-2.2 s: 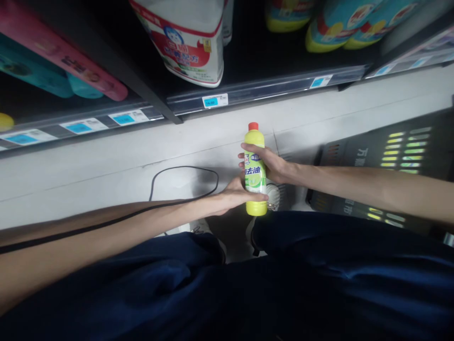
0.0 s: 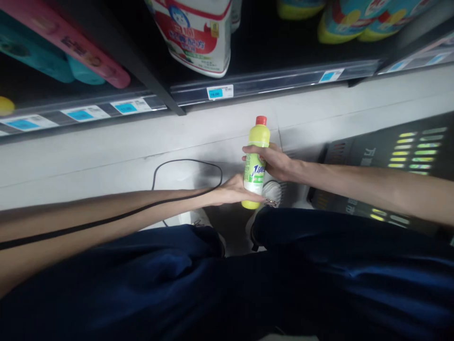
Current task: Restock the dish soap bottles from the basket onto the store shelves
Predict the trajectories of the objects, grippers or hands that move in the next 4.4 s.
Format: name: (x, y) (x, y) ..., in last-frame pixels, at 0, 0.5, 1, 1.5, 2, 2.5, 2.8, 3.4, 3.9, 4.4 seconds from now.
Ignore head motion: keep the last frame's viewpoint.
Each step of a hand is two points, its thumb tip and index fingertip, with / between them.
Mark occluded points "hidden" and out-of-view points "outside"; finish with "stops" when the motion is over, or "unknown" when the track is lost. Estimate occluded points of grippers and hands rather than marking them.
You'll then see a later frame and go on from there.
yellow dish soap bottle with red cap: (256, 164) (258, 171) (253, 173) (251, 170) stops
left hand: (267, 200)/(256, 191) (273, 206)/(265, 195) (269, 204)/(263, 185) (269, 201)/(259, 179) (269, 201)/(262, 185) (269, 200)/(263, 189) (268, 199)/(261, 185) stops
right hand: (240, 149)/(249, 148) (247, 161)/(246, 154) (243, 164)/(240, 157) (241, 165)/(237, 156) (242, 164)/(238, 155) stops

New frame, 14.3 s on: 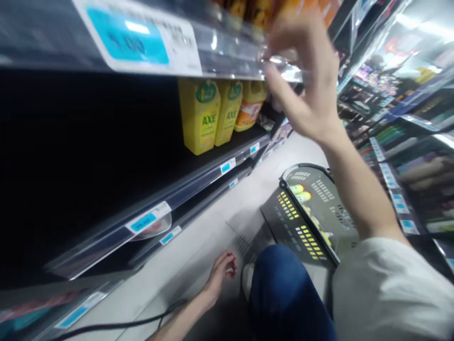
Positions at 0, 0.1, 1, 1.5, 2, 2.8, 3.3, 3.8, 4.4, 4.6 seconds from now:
yellow dish soap bottle with red cap: hidden hidden hidden (302, 174) (192, 246) (206, 271) (203, 275) (208, 272) (208, 273) (213, 274)
left hand: (235, 256)/(233, 260) (235, 258)/(232, 263) (224, 277)/(225, 281) (238, 265)/(241, 272) (188, 258)/(204, 255) (194, 286)/(210, 286) (200, 294)/(212, 293) (200, 289)/(217, 293) (198, 294)/(211, 293) (207, 292)/(220, 291)
right hand: (259, 65)/(264, 58) (280, 130)/(281, 126) (301, 195)/(304, 197) (288, 180)/(298, 168) (178, 257)/(183, 246) (195, 250)/(203, 246) (196, 259)/(197, 254) (197, 252)/(203, 251) (197, 255)/(202, 253) (202, 253)/(203, 250)

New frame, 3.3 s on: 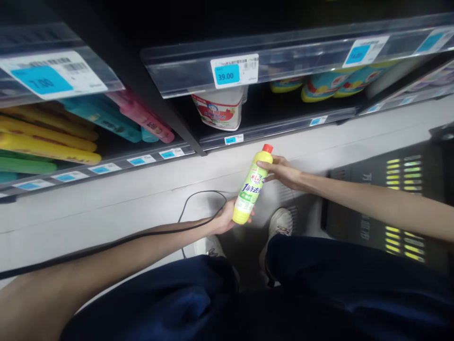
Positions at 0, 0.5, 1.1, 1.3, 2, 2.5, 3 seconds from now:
yellow dish soap bottle with red cap: (253, 185) (257, 186) (257, 187) (262, 190) (267, 190) (266, 189) (252, 189)
left hand: (242, 198)/(252, 205) (244, 195)/(256, 207) (241, 196)/(251, 204) (249, 200)/(259, 208) (263, 205)/(263, 208) (261, 204)/(263, 208) (241, 197)/(253, 202)
right hand: (255, 164)/(256, 164) (257, 160)/(261, 166) (257, 163)/(259, 167) (263, 164)/(262, 164) (259, 157)/(261, 161) (259, 157)/(262, 161) (253, 173)/(255, 166)

